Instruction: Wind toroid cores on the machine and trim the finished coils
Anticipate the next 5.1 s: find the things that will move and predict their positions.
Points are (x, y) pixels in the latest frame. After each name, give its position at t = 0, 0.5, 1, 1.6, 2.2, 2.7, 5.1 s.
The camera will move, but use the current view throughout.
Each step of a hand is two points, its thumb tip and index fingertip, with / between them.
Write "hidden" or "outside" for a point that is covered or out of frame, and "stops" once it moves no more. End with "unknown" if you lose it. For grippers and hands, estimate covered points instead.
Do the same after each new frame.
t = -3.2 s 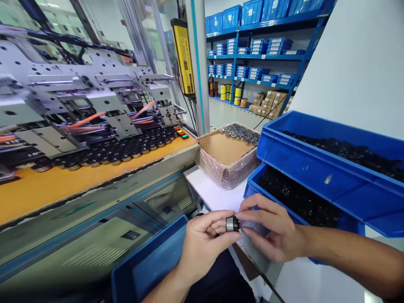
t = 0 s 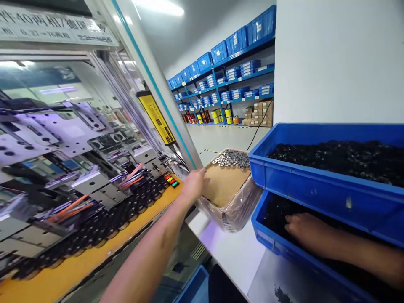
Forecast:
left hand: (209, 177)/(206, 172) (226, 168)/(224, 165) outside/(196, 296) outside outside outside outside
right hand: (296, 228)/(292, 238) (299, 230)/(288, 233) (277, 227)/(270, 227) outside outside outside unknown

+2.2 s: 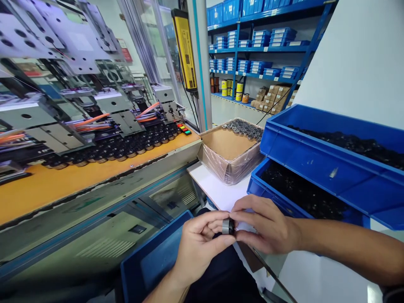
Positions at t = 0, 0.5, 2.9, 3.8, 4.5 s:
steel ring core: hidden hidden (218, 217) (228, 223) (236, 239)
black plastic end cap: hidden hidden hidden (234, 223) (237, 233)
left hand: (234, 241)/(229, 215) (234, 242)/(228, 216) (232, 234)/(226, 208) (239, 237)/(234, 212) (244, 245)/(241, 228)

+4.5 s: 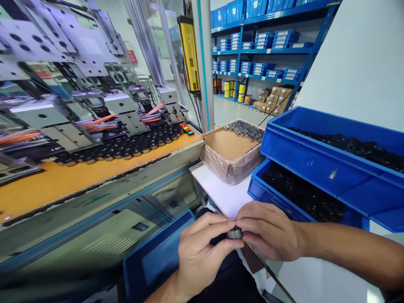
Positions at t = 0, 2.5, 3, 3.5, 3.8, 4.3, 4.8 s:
green and black wire cutters: (20, 176) outside hidden hidden hidden outside outside
left hand: (243, 240)/(240, 224) outside unknown
right hand: (247, 234)/(237, 227) outside unknown

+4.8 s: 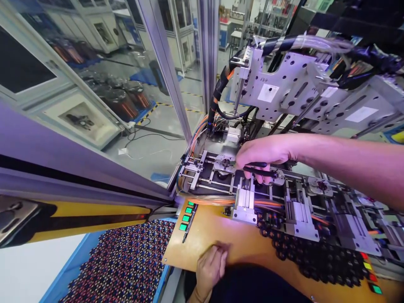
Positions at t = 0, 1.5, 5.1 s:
green and black wire cutters: (252, 170) (308, 183) outside
right hand: (237, 170)/(243, 175) (299, 185)/(306, 187) outside

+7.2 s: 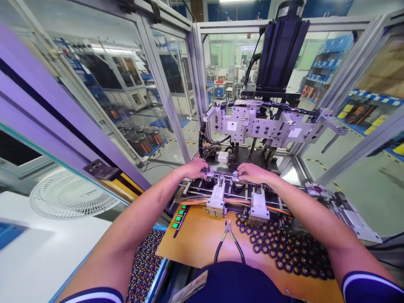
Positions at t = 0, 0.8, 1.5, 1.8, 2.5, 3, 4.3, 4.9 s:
copper wound coil: (205, 171) (198, 233) stops
copper wound coil: (237, 173) (206, 234) stops
copper wound coil: (276, 182) (276, 182) (279, 181) (281, 181) (196, 244) hidden (195, 240) (195, 240)
copper wound coil: (316, 188) (316, 188) (316, 189) (317, 188) (205, 245) (202, 242) stops
black capped unwound core: hidden hidden hidden hidden hidden (258, 253) (215, 184) (205, 168)
left hand: (211, 171)/(211, 166) (201, 236)/(203, 236) (279, 188)/(280, 182) (285, 185)/(284, 182) (197, 248)/(198, 247) (210, 240)/(208, 230) (197, 235)/(191, 223) (192, 233)/(189, 224)
right hand: (236, 177)/(237, 175) (244, 232)/(240, 225) (311, 191)/(311, 189) (315, 191)/(319, 191) (208, 254)/(206, 254) (259, 253)/(255, 251) (214, 189)/(212, 192) (206, 171)/(205, 173)

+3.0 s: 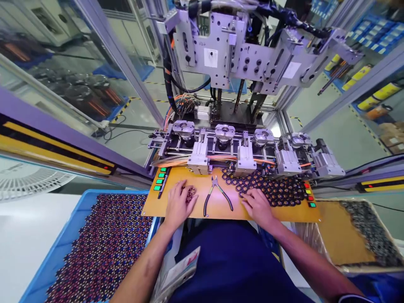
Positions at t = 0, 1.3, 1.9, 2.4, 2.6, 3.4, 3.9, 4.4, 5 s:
black capped unwound core: (243, 199) (193, 138) (180, 121) (181, 122) (180, 122) (182, 124) stops
black capped unwound core: hidden hidden hidden hidden hidden hidden (227, 178) (208, 202) (224, 162)
left hand: (197, 196)/(194, 187) (181, 194)/(171, 183) (176, 192)/(171, 185) (175, 192)/(173, 185) (175, 192)/(173, 186) (189, 142)/(185, 128) (188, 157)/(183, 136) (214, 206)/(215, 193) (217, 190)/(219, 180)
right hand: (244, 199)/(240, 198) (193, 143)/(190, 147) (182, 125)/(181, 128) (182, 123)/(185, 129) (184, 124)/(185, 130) (243, 194)/(231, 183) (226, 185)/(226, 185) (216, 206)/(211, 207) (227, 163)/(222, 166)

